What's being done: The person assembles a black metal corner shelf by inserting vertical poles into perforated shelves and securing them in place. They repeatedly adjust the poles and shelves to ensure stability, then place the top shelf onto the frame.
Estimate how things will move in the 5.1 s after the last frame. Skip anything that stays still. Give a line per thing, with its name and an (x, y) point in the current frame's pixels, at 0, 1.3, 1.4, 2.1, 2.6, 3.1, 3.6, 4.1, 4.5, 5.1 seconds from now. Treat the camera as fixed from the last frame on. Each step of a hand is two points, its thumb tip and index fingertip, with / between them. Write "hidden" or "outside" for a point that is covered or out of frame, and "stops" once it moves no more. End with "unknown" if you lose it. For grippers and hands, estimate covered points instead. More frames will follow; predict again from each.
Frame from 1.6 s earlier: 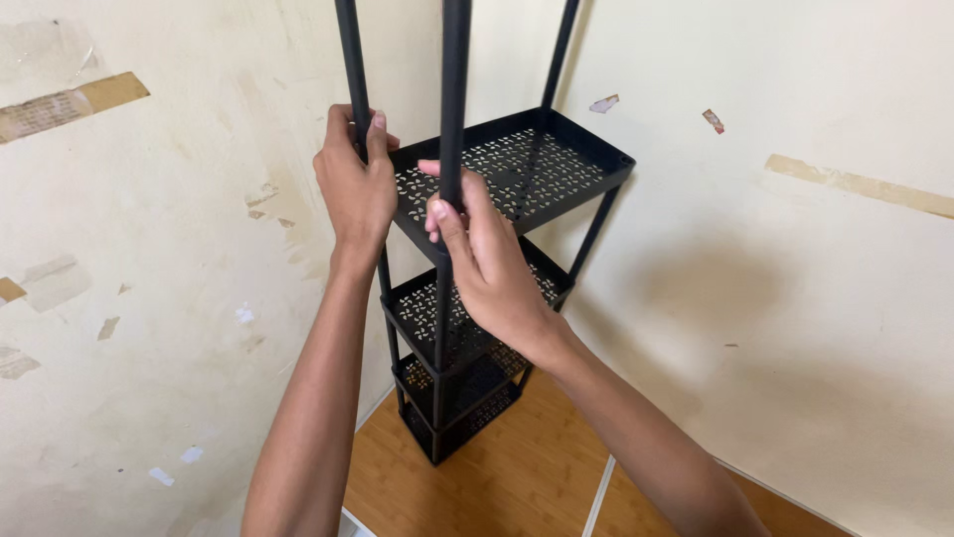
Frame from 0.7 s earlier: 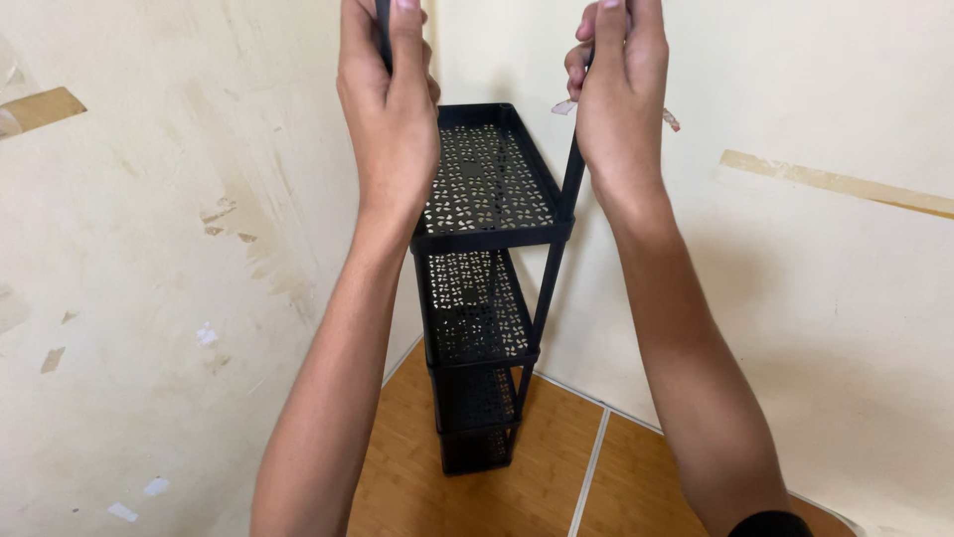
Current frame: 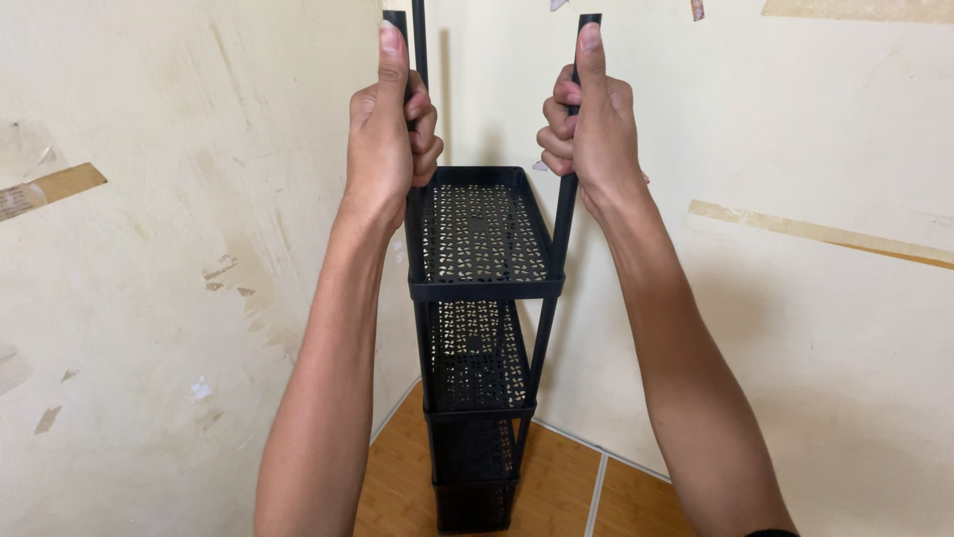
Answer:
black tiered shelf rack: (477, 321) (483, 317) (480, 318) (470, 351) (487, 351) (475, 328) (475, 313) stops
left hand: (380, 42)/(403, 122) (416, 169)/(439, 207) (409, 169)/(433, 210) (304, 161)/(358, 201) (341, 204)/(344, 160) (391, 228)/(397, 185) (385, 218)/(391, 188) (363, 195)/(351, 162) (365, 222)/(365, 203) (365, 219)/(356, 206)
right hand: (601, 33)/(584, 108) (620, 122)/(578, 177) (605, 140)/(549, 169) (545, 194)/(535, 198) (597, 223)/(561, 213) (588, 206)/(564, 199) (583, 205)/(570, 194) (569, 202)/(578, 195) (561, 204)/(576, 194) (560, 205)/(577, 196)

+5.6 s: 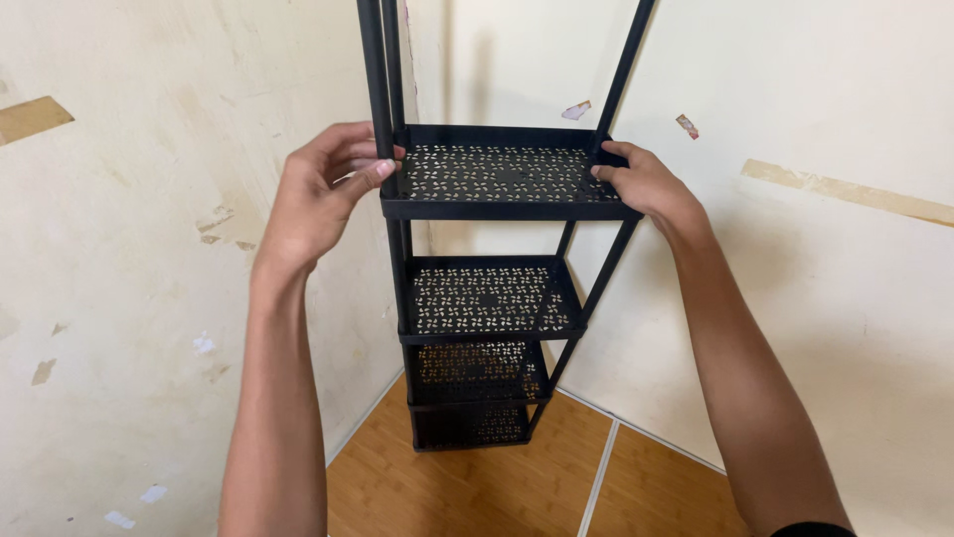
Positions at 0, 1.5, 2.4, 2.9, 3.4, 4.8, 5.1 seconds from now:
black tiered shelf rack: (492, 272) (486, 270) (477, 269) (479, 272) (478, 269) (490, 294) (490, 294)
left hand: (392, 164)/(390, 130) (359, 99)/(346, 56) (335, 27)/(360, 96) (358, 35)/(343, 108) (324, 47)/(328, 126) (642, 258)/(642, 254) (764, 350)/(778, 338)
right hand: (595, 172)/(608, 148) (365, 208)/(373, 188) (520, 230)/(529, 172) (524, 221)/(533, 170) (517, 226)/(534, 179) (825, 338)/(826, 317) (912, 452)/(921, 422)

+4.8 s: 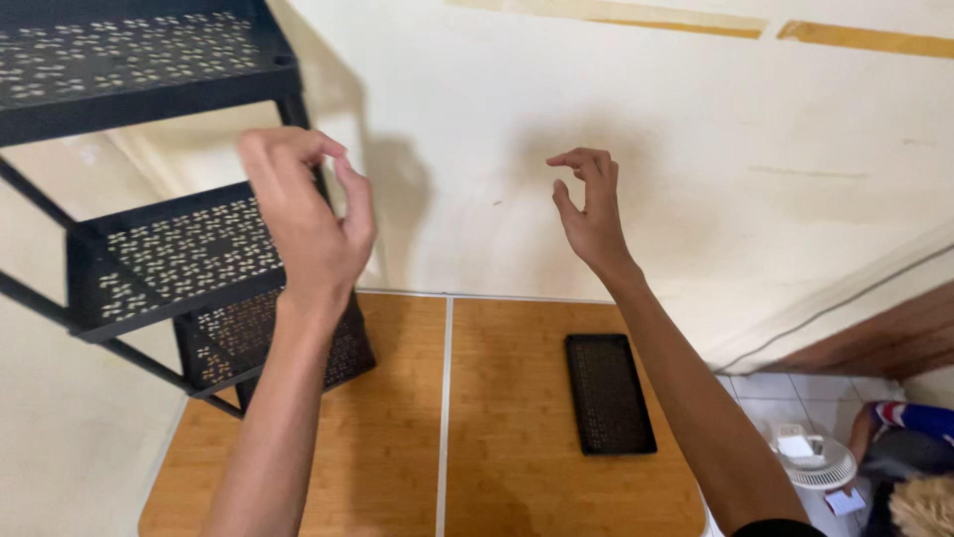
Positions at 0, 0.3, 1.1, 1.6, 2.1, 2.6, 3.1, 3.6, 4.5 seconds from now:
black tiered shelf rack: (186, 239) (186, 239) (186, 239) (186, 239) (186, 239) (186, 239) (186, 239) (230, 232) (230, 236)
black pole: hidden hidden hidden (631, 394) (569, 293) (451, 201) outside outside outside
left hand: (338, 161)/(331, 156) (512, 214)/(518, 198) (547, 309)/(554, 299) (544, 315)/(549, 306) (541, 253)/(536, 242) (443, 181)/(446, 144) outside (276, 49)/(272, 31) (294, 45)/(295, 44)
right hand: (553, 184)/(549, 164) (638, 251)/(638, 225) (617, 357)/(630, 348) (613, 354)/(622, 352) (559, 261)/(561, 246) (440, 157)/(441, 131) outside outside outside

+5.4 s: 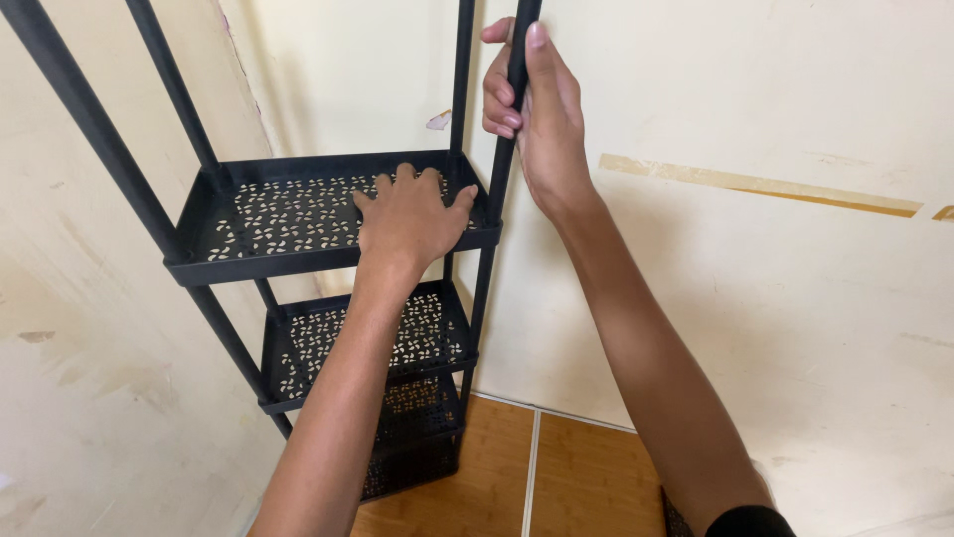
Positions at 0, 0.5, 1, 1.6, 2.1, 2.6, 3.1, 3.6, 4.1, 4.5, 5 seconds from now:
black pole: (514, 97) (510, 96) (507, 106) (513, 102) (504, 109) (512, 87) (509, 64) (511, 85) (512, 89) (516, 94) (510, 103)
left hand: (470, 192)/(433, 197) (473, 197)/(437, 189) (451, 209)/(432, 189) (413, 220)/(387, 196) (413, 221)/(390, 197) (414, 211)/(385, 189) (418, 204)/(386, 187) (415, 202)/(378, 192) (423, 194)/(387, 190) stops
right hand: (547, 22)/(490, 49) (493, 49)/(505, 127) (525, 53)/(500, 108) (506, 55)/(495, 120) (519, 56)/(505, 117) (525, 10)/(495, 18) outside outside outside/(539, 3) outside/(569, 3) (537, 18)/(486, 32)

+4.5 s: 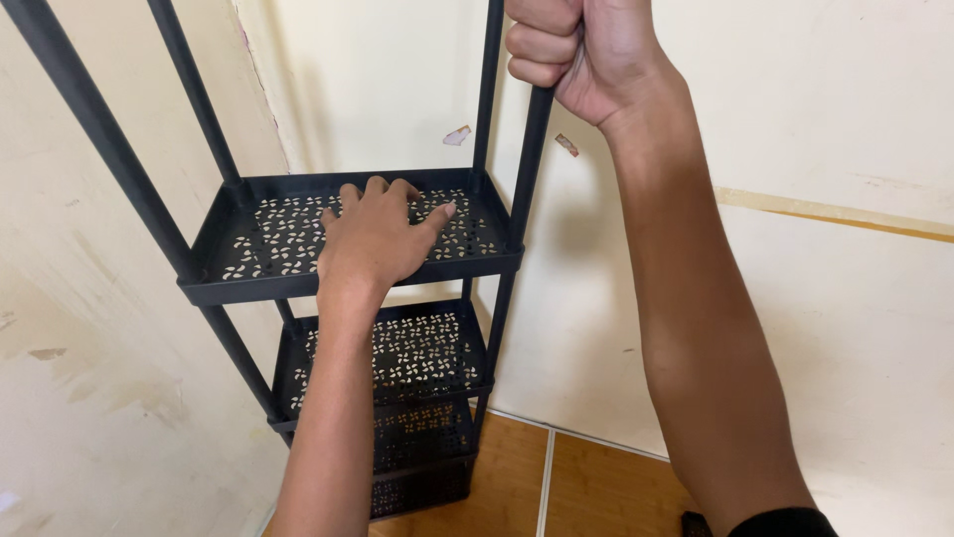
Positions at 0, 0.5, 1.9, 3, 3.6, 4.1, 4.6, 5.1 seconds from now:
black tiered shelf rack: (382, 325) (382, 325) (377, 345) (358, 359) stops
left hand: (448, 209)/(410, 205) (445, 211)/(410, 207) (84, 113)/(142, 172) (20, 101)/(109, 204) (62, 118)/(135, 219) outside/(40, 0) outside/(38, 13) outside/(76, 33)
right hand: outside/(596, 14) (565, 29)/(510, 46) (546, 122)/(503, 135) (569, 87)/(526, 152) outside/(566, 31) outside/(575, 21) outside/(583, 19) outside

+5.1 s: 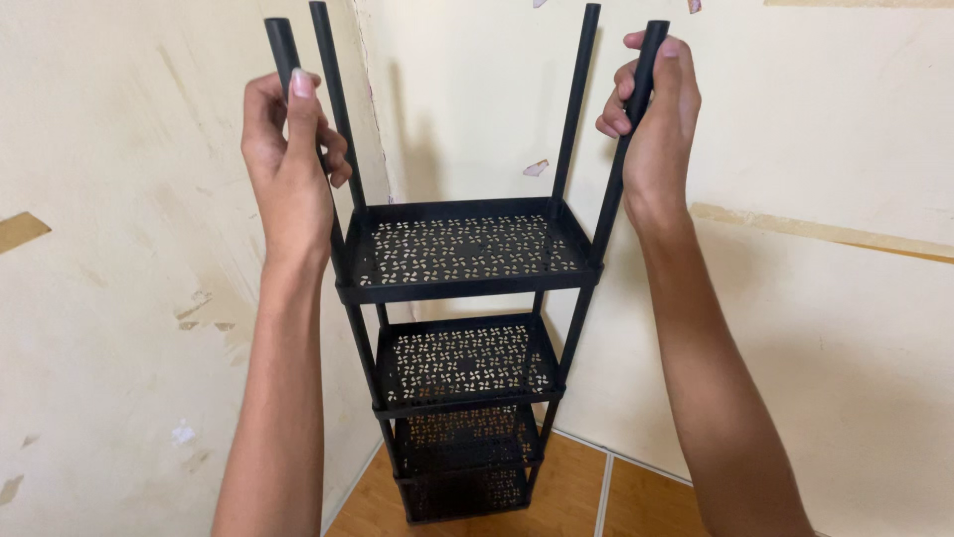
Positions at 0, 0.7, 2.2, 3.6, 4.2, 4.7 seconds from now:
black tiered shelf rack: (467, 328) (467, 330) (463, 320) (469, 311) stops
left hand: (304, 78)/(320, 94) (299, 141)/(317, 216) outside/(291, 77) (274, 24)/(307, 55) (272, 44)/(301, 132) (243, 19)/(283, 121)
right hand: (675, 47)/(627, 58) (633, 133)/(606, 187) (641, 5)/(600, 54) (673, 3)/(617, 38) (638, 33)/(604, 52) (663, 8)/(628, 74)

